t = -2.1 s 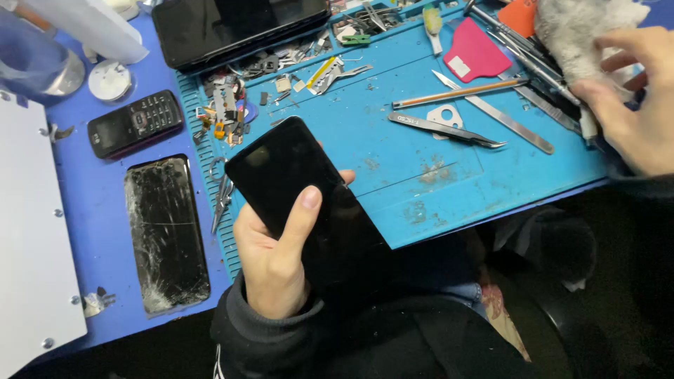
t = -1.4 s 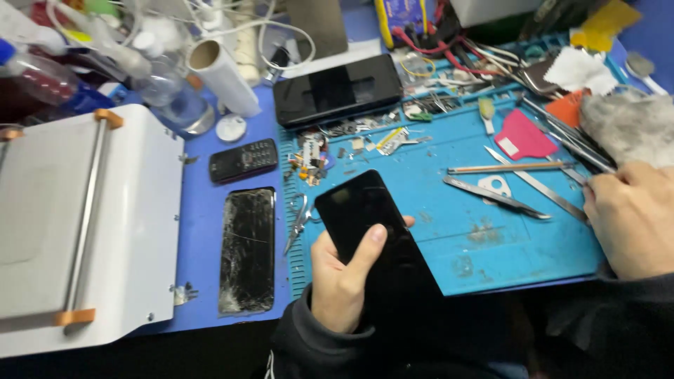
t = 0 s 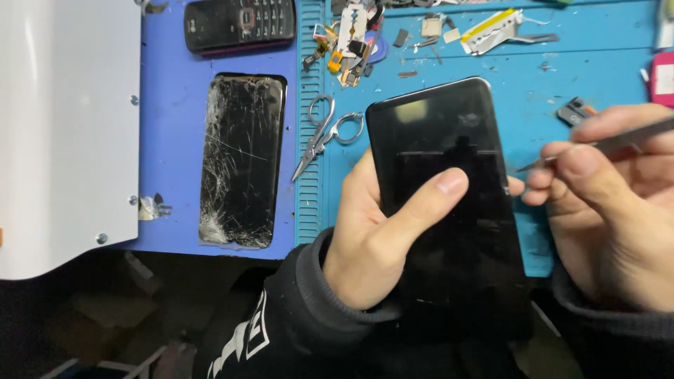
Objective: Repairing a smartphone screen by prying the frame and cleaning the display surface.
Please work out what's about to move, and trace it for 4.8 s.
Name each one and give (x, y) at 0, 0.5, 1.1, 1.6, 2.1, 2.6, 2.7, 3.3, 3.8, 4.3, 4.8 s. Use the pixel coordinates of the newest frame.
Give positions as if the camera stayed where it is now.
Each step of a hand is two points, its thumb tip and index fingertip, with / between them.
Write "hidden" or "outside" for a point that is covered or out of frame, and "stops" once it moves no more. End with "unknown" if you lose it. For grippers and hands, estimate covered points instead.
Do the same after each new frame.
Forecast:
metal scalpel: (611, 142) (606, 210) (588, 199) (585, 205) (572, 198) (569, 194) stops
left hand: (456, 179)/(469, 148) (450, 186)/(452, 160) (450, 191)/(449, 168) (454, 198)/(453, 177) (452, 201)/(449, 171) (454, 208)/(451, 177) (459, 203)/(454, 174) stops
right hand: (572, 153)/(591, 137) (659, 184)/(623, 189) (623, 190)/(577, 193) (613, 196)/(566, 204) (594, 187)/(596, 186) (592, 185)/(599, 182) (588, 184)/(592, 184) (585, 179)/(588, 176) stops

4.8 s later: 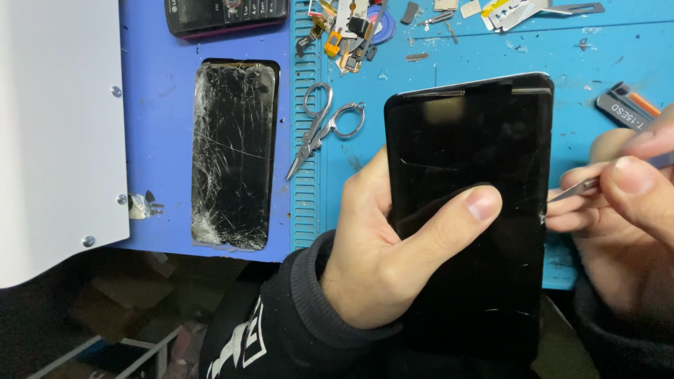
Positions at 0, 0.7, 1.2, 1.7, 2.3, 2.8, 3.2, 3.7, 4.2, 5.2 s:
black smartphone: (470, 221) (471, 220) (471, 223) (467, 227) (463, 222) (462, 229) (464, 232) (451, 213) (463, 218) (457, 200)
metal scalpel: (611, 178) (612, 178) (611, 183) (607, 182) (615, 177) (618, 180) (619, 180) (632, 158) (622, 178) (615, 174)
left hand: (483, 200)/(484, 164) (486, 199)/(484, 164) (486, 199)/(484, 162) (482, 199)/(480, 164) (486, 199)/(478, 154) (484, 204)/(479, 158) (485, 204)/(477, 158) (462, 180)/(461, 142) (471, 183)/(467, 143) (461, 176)/(450, 146)
right hand: (625, 165)/(630, 164) (627, 164)/(631, 162) (627, 167)/(633, 169) (624, 165)/(624, 172) (608, 170)/(622, 168) (602, 173)/(619, 174) (601, 177)/(619, 176) (615, 159)/(627, 158) (618, 167)/(628, 162) (609, 164)/(611, 151)

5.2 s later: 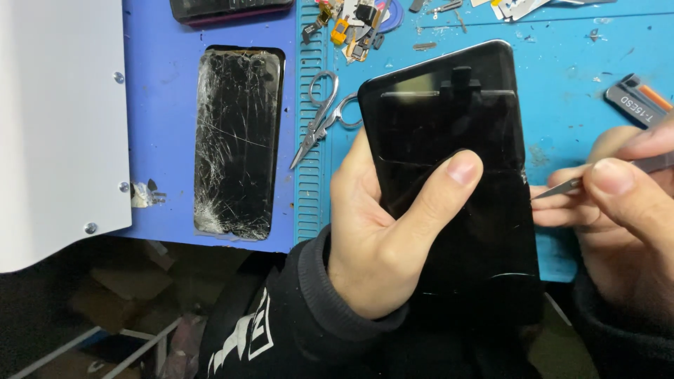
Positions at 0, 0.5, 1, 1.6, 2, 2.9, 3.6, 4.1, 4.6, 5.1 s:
metal scalpel: (618, 173) (617, 173) (618, 170) (619, 167) (621, 169) (629, 159) (628, 160) (628, 165) stops
left hand: (465, 167)/(455, 138) (467, 169)/(457, 134) (463, 174)/(453, 149) (462, 176)/(452, 144) (466, 175)/(457, 142) (471, 160)/(455, 124) (461, 173)/(445, 135) (466, 172)/(450, 136) (471, 176)/(453, 139) (480, 171)/(454, 132)
right hand: (612, 162)/(614, 150) (614, 163)/(621, 147) (612, 159)/(611, 150) (613, 158)/(624, 145) (615, 160)/(626, 153) (619, 151)/(625, 131) (635, 154)/(642, 141) (631, 167)/(637, 155) (627, 170)/(635, 160) (630, 162)/(640, 152)

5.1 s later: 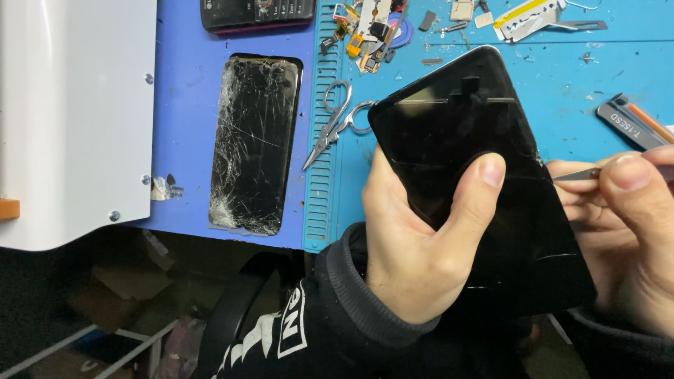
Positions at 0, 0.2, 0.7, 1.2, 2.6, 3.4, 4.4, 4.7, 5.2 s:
left hand: (495, 166)/(470, 130) (493, 168)/(469, 128) (484, 171)/(465, 134) (487, 170)/(467, 128) (497, 174)/(475, 132) (483, 172)/(460, 128) (491, 173)/(469, 128) (498, 174)/(478, 134) (506, 175)/(487, 128)
right hand: (632, 167)/(641, 159) (629, 163)/(636, 157) (637, 164)/(628, 166) (628, 174)/(640, 168) (623, 161)/(603, 158) (639, 167)/(598, 178) (637, 167)/(633, 159) (636, 169)/(638, 163) (625, 169)/(627, 165)

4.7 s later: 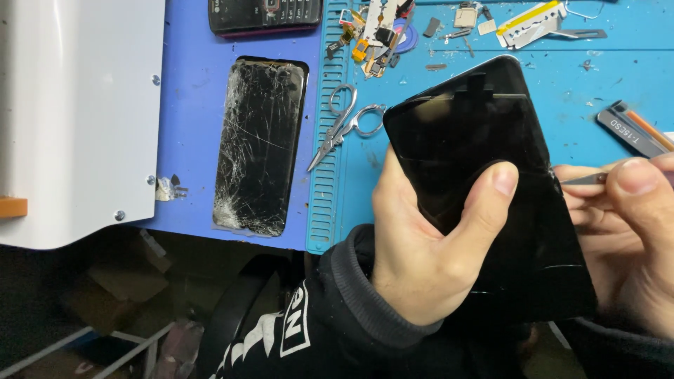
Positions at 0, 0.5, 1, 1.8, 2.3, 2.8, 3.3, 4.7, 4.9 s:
black smartphone: (492, 197) (494, 200) (499, 210) (523, 234) (501, 219) (472, 195) (475, 190) (471, 198) (472, 199)
metal scalpel: (632, 178) (634, 177) (651, 179) outside outside outside (657, 173) (650, 177) (649, 175)
left hand: (502, 178)/(482, 137) (510, 179)/(491, 132) (519, 185)/(501, 129) (540, 175)/(525, 117) (510, 164)/(491, 92) (485, 159)/(473, 119) (491, 164)/(473, 114) (489, 168)/(472, 121) (493, 170)/(475, 123)
right hand: (637, 173)/(639, 167) (627, 173)/(629, 170) (626, 171)/(639, 173) (609, 158)/(629, 155) (657, 156)/outside (615, 163)/(644, 171) (618, 159)/(650, 161) (609, 166)/(640, 172) (608, 170)/(637, 173)

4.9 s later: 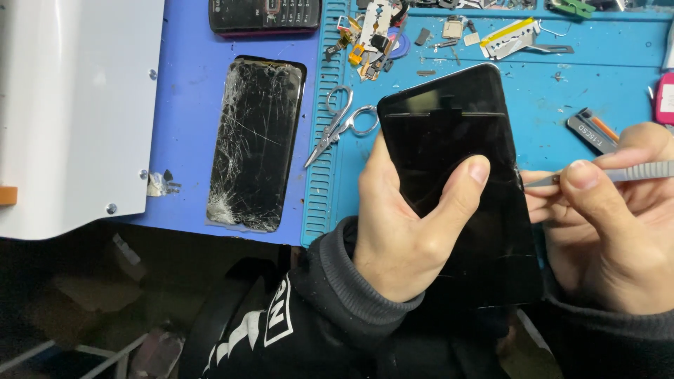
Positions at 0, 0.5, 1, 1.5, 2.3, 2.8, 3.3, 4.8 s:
right hand: (579, 171)/(603, 173) (579, 166)/(601, 174) (586, 156)/(612, 156) (584, 161)/(609, 166) (580, 170)/(607, 173) (579, 166)/(608, 173) (580, 168)/(604, 173) (583, 168)/(599, 166)

